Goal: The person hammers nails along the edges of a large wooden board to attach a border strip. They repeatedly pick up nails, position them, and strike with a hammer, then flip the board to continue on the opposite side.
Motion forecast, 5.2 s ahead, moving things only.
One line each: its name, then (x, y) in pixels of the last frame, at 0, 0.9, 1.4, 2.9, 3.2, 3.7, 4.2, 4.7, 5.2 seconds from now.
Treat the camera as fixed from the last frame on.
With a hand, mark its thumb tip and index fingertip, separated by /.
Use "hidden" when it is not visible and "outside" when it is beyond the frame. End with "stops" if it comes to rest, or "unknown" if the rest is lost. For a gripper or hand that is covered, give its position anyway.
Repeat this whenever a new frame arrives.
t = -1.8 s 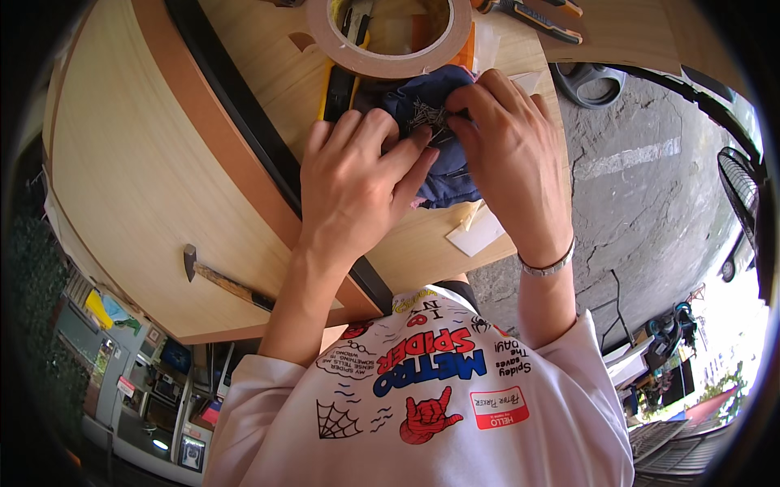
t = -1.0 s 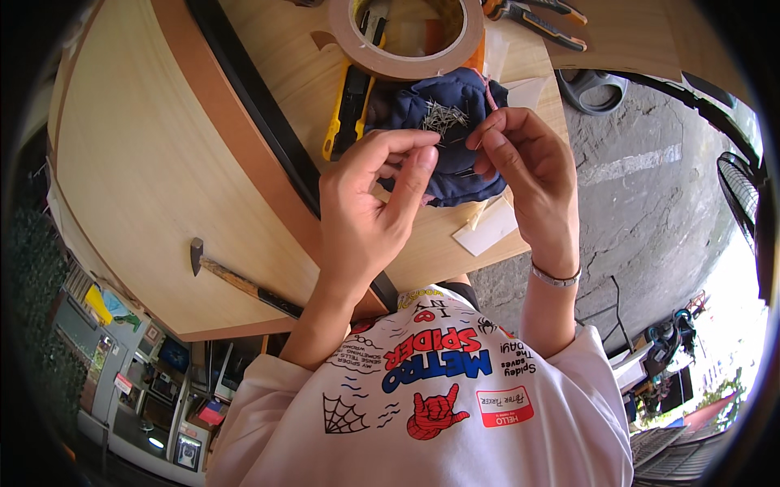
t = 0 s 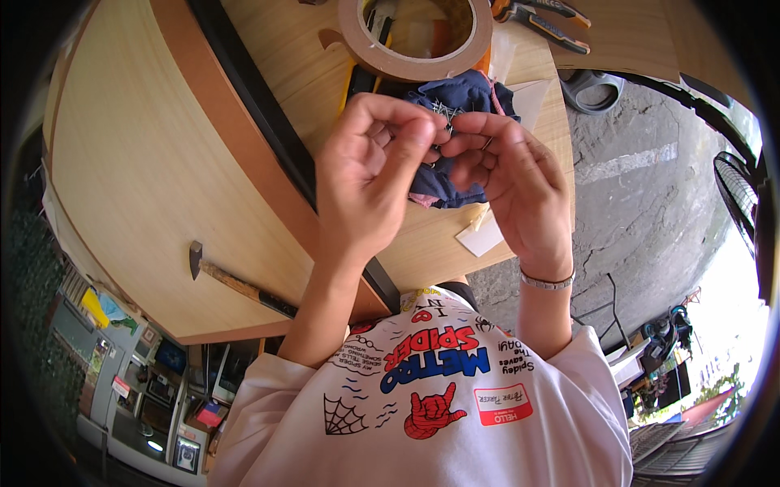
small steel nail: (441, 127) hidden hidden hidden hidden hidden hidden hidden (148, 285)
small steel nail: (487, 142) (491, 164) (503, 165) hidden hidden hidden hidden hidden (132, 275)
left hand: (426, 119)/(422, 113) (364, 167)/(396, 147) (355, 183)/(364, 136) (397, 213)/(394, 261) (401, 210)/(395, 259) (394, 214)/(393, 262) (264, 301)/(284, 328) (179, 271)/(179, 278) (234, 369)/(229, 365)
right hand: (510, 123)/(456, 124) (503, 165)/(471, 122) (506, 168)/(482, 145) (480, 123)/(475, 113) (477, 116)/(474, 106) (482, 119)/(468, 112) (483, 107)/(480, 101) (337, 227)/(330, 226) (234, 370)/(228, 368)

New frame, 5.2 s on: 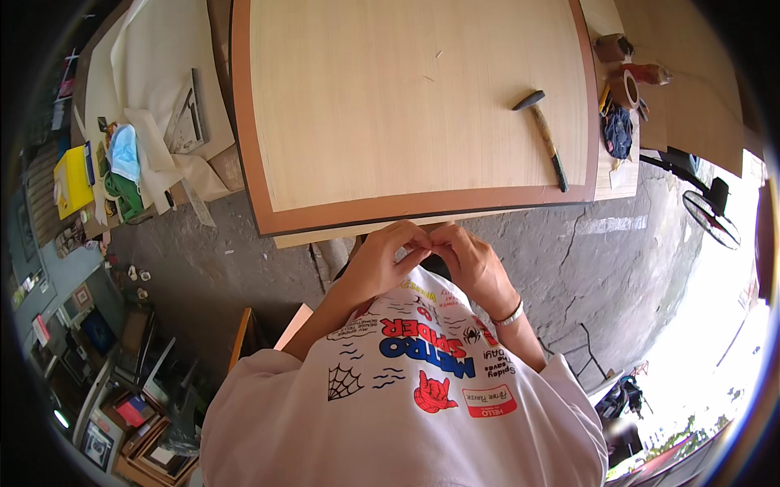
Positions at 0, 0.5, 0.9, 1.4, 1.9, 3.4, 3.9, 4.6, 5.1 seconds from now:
hammer with wooden handle: (545, 134) (553, 129) (534, 269) (442, 269) (424, 260) (406, 256) (392, 253) (399, 257) (435, 247)
small steel nail: (430, 247) (414, 225) (402, 210) (403, 209) (402, 212) hidden hidden hidden hidden
left hand: (426, 250)/(426, 241) (379, 224)/(375, 226) (398, 208)/(396, 210) (398, 209)/(396, 211) (396, 211)/(394, 214) (368, 215)/(371, 201) (355, 204)/(350, 191) (363, 207)/(359, 193) (385, 210)/(387, 192)
right hand: (436, 247)/(439, 236) (561, 163)/(576, 161) (508, 271)/(503, 256) (435, 290)/(437, 286) (427, 284)/(432, 279) (405, 288)/(414, 283) (389, 287)/(403, 282) (395, 293)/(409, 291) (433, 281)/(441, 274)

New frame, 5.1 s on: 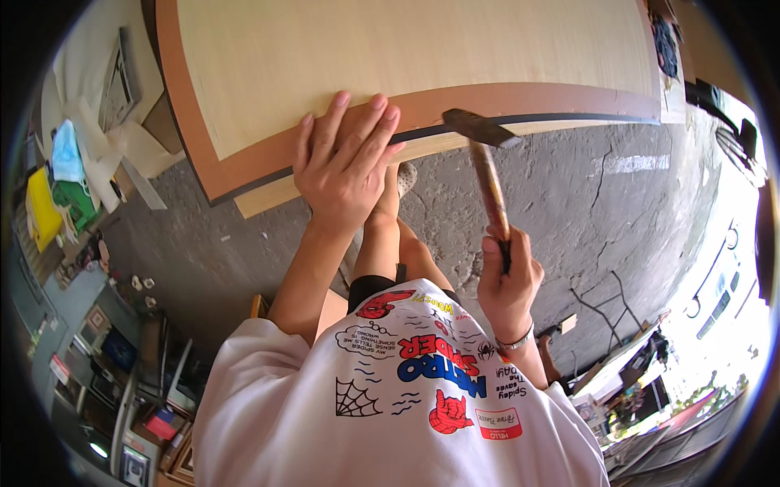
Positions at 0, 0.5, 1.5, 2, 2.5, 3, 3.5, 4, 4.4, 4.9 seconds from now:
hammer with wooden handle: (490, 189) (576, 234) (481, 187) (534, 209) (533, 222) (506, 220) (475, 219) (472, 214) (473, 211) (442, 205)
small steel nail: hidden hidden hidden outside hidden hidden hidden hidden (327, 158) (338, 157)
left hand: (395, 141)/(394, 109) (408, 139)/(408, 106) (406, 144)/(404, 108) outside outside (340, 137)/(333, 133) (342, 147)/(338, 153) (342, 148)/(339, 155) (324, 155)/(323, 157) (335, 156)/(332, 161)
right hand: (484, 244)/(495, 231) (511, 241)/(511, 236) (484, 235)/(488, 239) (511, 250)/(505, 247) (509, 261)/(505, 260) (489, 259)/(486, 257) (461, 262)/(464, 257) (457, 260)/(460, 254) (458, 258)/(462, 252) (436, 253)/(442, 245)

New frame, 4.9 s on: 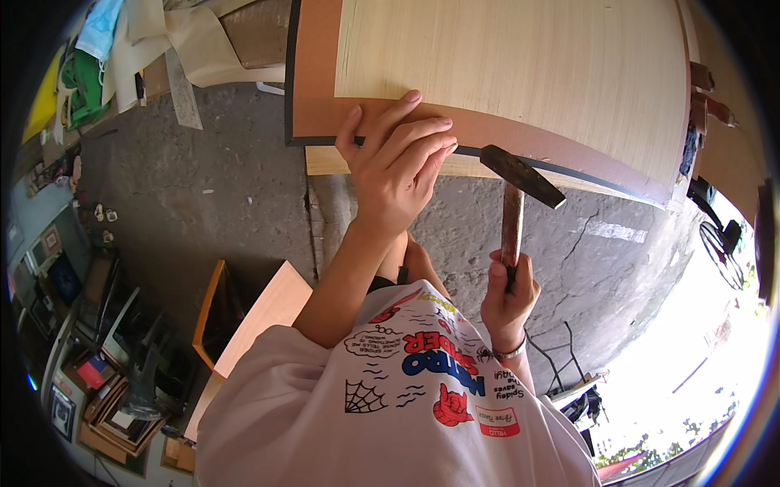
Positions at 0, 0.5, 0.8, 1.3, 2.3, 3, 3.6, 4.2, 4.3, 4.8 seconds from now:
hammer with wooden handle: (513, 219) (507, 224) (523, 224) (507, 221) (478, 203) (515, 245) (567, 123) stops
left hand: (451, 142)/(445, 146) (453, 144)/(448, 148) (453, 145)/(450, 147) (455, 148)/(452, 143) (436, 151)/(433, 125) (430, 155)/(425, 132) (276, 115)/(260, 110) (300, 115)/(278, 135) (301, 115)/(280, 135) (303, 124)/(285, 136)
right hand: (492, 260)/(496, 255) (491, 265)/(503, 255) (502, 263)/(505, 260) (495, 266)/(505, 256) (496, 262)/(502, 262) (491, 269)/(497, 268) (571, 200)/(572, 185) (542, 217)/(497, 168) (525, 195)/(487, 149) (477, 148)/(456, 113)

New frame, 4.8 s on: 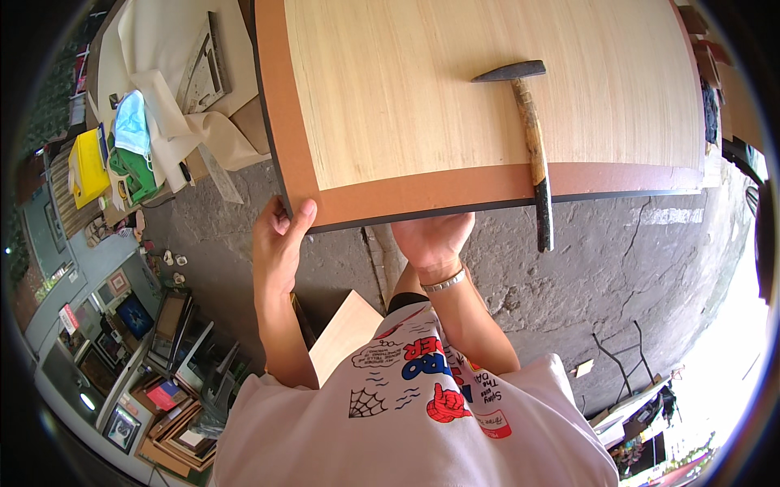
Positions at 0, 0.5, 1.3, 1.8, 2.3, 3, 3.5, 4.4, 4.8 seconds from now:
hammer with wooden handle: (535, 144) (535, 144) (535, 144) (535, 144) (535, 144) (538, 137) (537, 148) (422, 251) (410, 236)
large framed wooden board: (487, 83) (498, 79) (464, 68) stops
small steel nail: hidden hidden hidden hidden (428, 276) (368, 236) (334, 214) (351, 208) (351, 200)
left hand: (309, 198)/(304, 204) (312, 198)/(305, 207) (307, 201)/(304, 199) (422, 247)/(413, 229) (428, 275)/(432, 266) (328, 213)/(321, 212) (344, 205)/(338, 204) (354, 211)/(344, 210) (352, 204)/(342, 202)
right hand: (468, 180)/(438, 155) (432, 209)/(397, 205) outside (515, 173)/(518, 160) (448, 272)/(450, 263) (538, 175)/(565, 157) (530, 202)/(543, 176) (442, 280)/(442, 254) (440, 267)/(443, 242)

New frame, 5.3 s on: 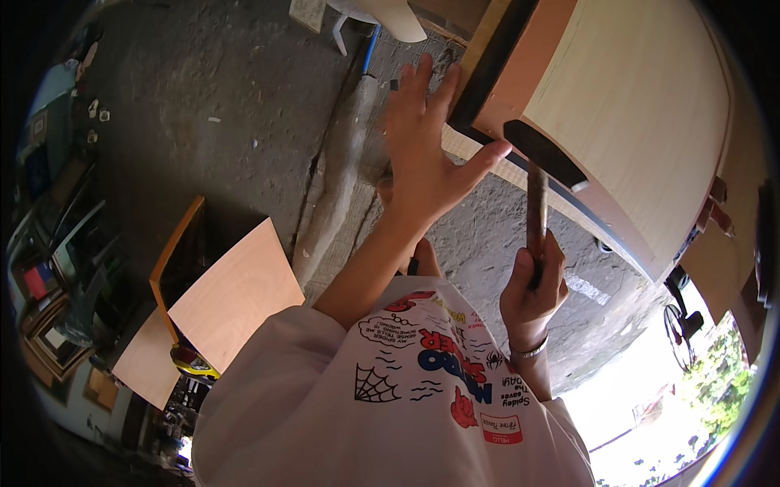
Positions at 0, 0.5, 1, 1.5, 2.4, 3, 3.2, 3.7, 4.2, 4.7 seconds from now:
hammer with wooden handle: (537, 207) (592, 234) (513, 199) (593, 256) (541, 201) (645, 278) (655, 307) (664, 269) (663, 258) (663, 258)
left hand: (492, 141)/(454, 72) (500, 144)/(461, 72) (502, 145)/(462, 75) (500, 142)/(460, 72) (501, 141)/(458, 72) (435, 152)/(442, 123) (493, 97)/(474, 100) unknown
right hand: (523, 250)/(542, 226) (547, 267)/(568, 245) (517, 245)/(525, 225) (540, 260)/(554, 238) (526, 242)/(539, 227) (613, 293)/(613, 285) (630, 310)/(633, 309) (648, 274)/(650, 274) (653, 270)/(654, 269) (653, 241)/(643, 237)

